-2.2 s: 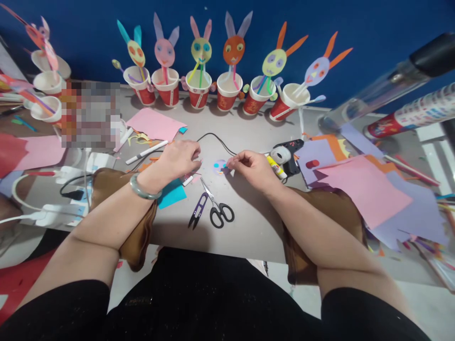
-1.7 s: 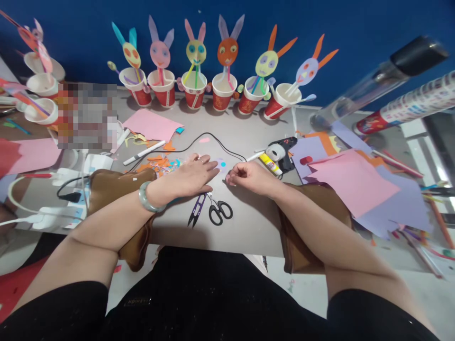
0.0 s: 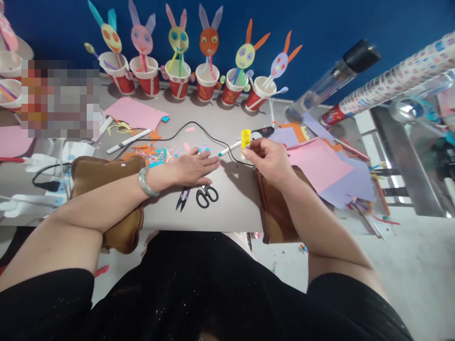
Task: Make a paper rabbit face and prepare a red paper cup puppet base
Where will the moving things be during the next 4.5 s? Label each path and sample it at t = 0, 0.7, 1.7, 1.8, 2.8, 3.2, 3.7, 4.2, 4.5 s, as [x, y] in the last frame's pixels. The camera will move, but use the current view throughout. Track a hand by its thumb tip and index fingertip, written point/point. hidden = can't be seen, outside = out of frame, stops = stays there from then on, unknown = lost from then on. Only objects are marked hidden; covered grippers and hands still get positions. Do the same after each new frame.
yellow glue stick: [246, 140] [237, 149] [225, 175] [225, 176] [236, 154] [231, 161] [224, 165] stops
left hand: [210, 181]/[219, 166] [210, 181]/[213, 173] [204, 166]/[214, 166] [203, 165]/[213, 165] [200, 164]/[217, 164] stops
right hand: [241, 149]/[244, 150] [230, 158]/[234, 159] [230, 182]/[221, 180] [230, 183]/[222, 180] [232, 164]/[227, 159] [227, 167]/[226, 164] [221, 172]/[221, 171] [220, 171]/[220, 171] [221, 168]/[222, 168]

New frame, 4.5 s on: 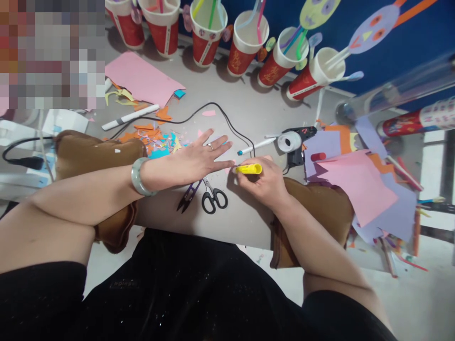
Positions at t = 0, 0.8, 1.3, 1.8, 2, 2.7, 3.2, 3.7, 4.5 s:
yellow glue stick: [248, 170] [238, 173] [238, 173] [235, 171] [236, 172] [237, 172] [240, 172] [245, 170] [282, 153]
right hand: [238, 171]/[239, 171] [231, 175]/[230, 175] [230, 175]/[230, 175] [230, 175]/[228, 173] [229, 175]/[228, 175] [230, 176]/[229, 174] [229, 176]/[230, 174] [236, 173]/[237, 172] [269, 156]/[272, 153]

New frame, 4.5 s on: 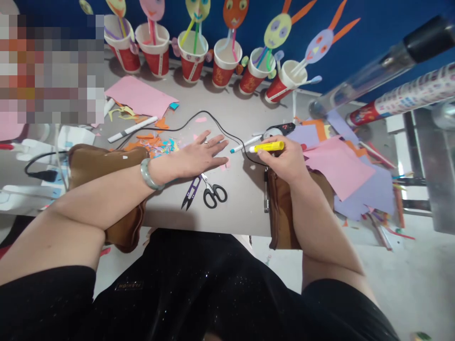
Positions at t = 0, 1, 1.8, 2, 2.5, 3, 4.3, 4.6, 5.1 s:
yellow glue stick: [268, 147] [273, 152] [285, 155] stops
pink paper rabbit ear: [228, 165] [228, 165] hidden hidden hidden hidden [225, 158] [227, 153] [230, 144]
left hand: [209, 157]/[226, 159] [191, 118]/[206, 109] [208, 142]/[203, 131] [208, 140]/[203, 132] [207, 141]/[205, 131] [211, 143]/[208, 137] [207, 142]/[204, 134] [205, 138]/[204, 139] [213, 134]/[216, 129]
right hand: [258, 151]/[261, 148] [270, 154]/[268, 148] [228, 157]/[229, 159] [227, 157]/[228, 157] [227, 161]/[225, 163] [228, 162]/[224, 166] [227, 155]/[232, 156] [229, 157]/[226, 156] [228, 158]/[229, 159]

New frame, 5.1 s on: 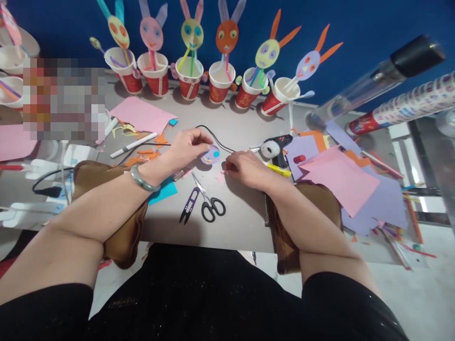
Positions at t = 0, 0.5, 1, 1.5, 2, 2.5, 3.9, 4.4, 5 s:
purple paper rabbit face: [211, 155] [223, 165] [224, 169] [223, 168] [222, 167] [221, 167] [220, 152] [219, 153] [214, 157]
pink paper rabbit ear: [226, 158] [229, 149] [224, 151] [218, 153] [217, 152] [218, 152] [214, 161] [216, 154] [212, 143]
left hand: [209, 148]/[212, 144] [220, 159]/[215, 152] [223, 165]/[216, 152] [221, 163]/[217, 151] [220, 162]/[217, 149] [220, 160]/[216, 150] [223, 154]/[215, 147] [221, 155]/[220, 155] [217, 149]/[208, 156]
right hand: [225, 170]/[226, 171] [226, 150]/[229, 147] [222, 150]/[228, 149] [218, 149]/[225, 151] [219, 147]/[227, 151] [218, 149]/[226, 153] [222, 161]/[221, 159] [223, 154]/[222, 157] [214, 155]/[221, 159]

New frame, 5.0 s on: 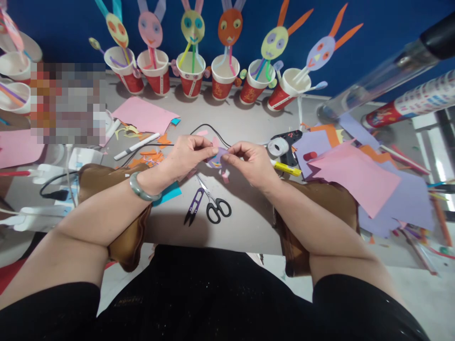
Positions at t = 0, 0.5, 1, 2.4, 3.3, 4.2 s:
left hand: [221, 149]/[212, 156] [225, 137]/[215, 155] [222, 146]/[214, 155] [222, 148]/[213, 155] [224, 150]/[214, 156] [216, 148]/[206, 152]
right hand: [218, 156]/[226, 159] [218, 153]/[227, 158] [216, 156]/[227, 161] [219, 155]/[226, 160] [219, 155]/[226, 162] [227, 173]/[224, 176]

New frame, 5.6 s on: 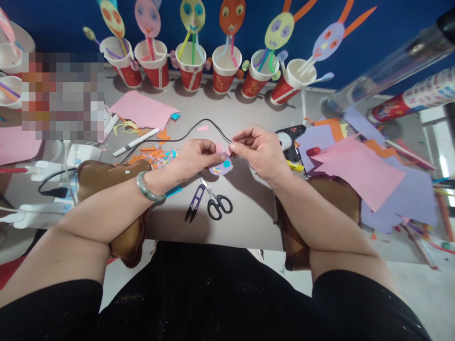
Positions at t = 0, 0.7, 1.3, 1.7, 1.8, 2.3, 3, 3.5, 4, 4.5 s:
purple paper rabbit face: [221, 166] [221, 167] [219, 166] [222, 166] [222, 166] [228, 150] stops
pink paper rabbit ear: [219, 149] [217, 148] [216, 147] [217, 148] [217, 148] [221, 144] [218, 165] [219, 167] stops
pink paper rabbit ear: [230, 150] [228, 151] [228, 149] [228, 151] [228, 151] [229, 145] [232, 164] [231, 167] stops
left hand: [229, 156]/[217, 159] [228, 157]/[219, 158] [226, 157]/[218, 160] [228, 158]/[221, 160] [228, 158]/[221, 160] [222, 150]/[221, 153] [218, 154]/[221, 159] [218, 157]/[222, 162] stops
right hand: [226, 145]/[233, 140] [224, 146]/[233, 142] [229, 140]/[234, 135] [226, 146]/[234, 135] [226, 146]/[235, 136] [223, 157]/[229, 141] [224, 161]/[224, 157] [227, 160]/[224, 160] [229, 160]/[226, 162] [229, 161]/[230, 159]

